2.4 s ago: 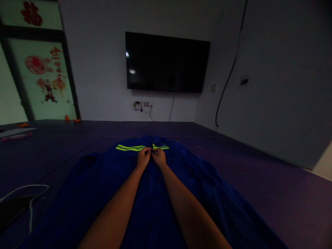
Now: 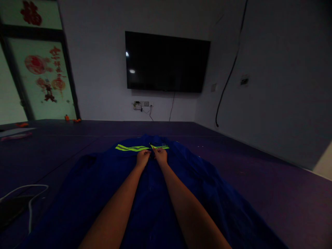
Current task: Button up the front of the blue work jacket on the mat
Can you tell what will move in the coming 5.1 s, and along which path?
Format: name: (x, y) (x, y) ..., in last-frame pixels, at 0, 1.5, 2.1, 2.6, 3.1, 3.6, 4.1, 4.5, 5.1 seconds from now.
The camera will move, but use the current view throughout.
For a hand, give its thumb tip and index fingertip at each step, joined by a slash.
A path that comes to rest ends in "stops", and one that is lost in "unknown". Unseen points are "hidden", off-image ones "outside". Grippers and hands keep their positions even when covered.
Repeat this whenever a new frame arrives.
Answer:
blue work jacket: (151, 180) (150, 187) (150, 185) stops
left hand: (150, 152)/(151, 154) (146, 162)/(146, 165) (145, 166)/(148, 167) (146, 166)/(149, 168) (147, 163)/(149, 164) (147, 162)/(149, 164) (147, 163)/(149, 165) (147, 161)/(149, 164) (146, 161)/(148, 163)
right hand: (153, 148)/(155, 154) (151, 161)/(154, 167) (150, 167)/(150, 165) stops

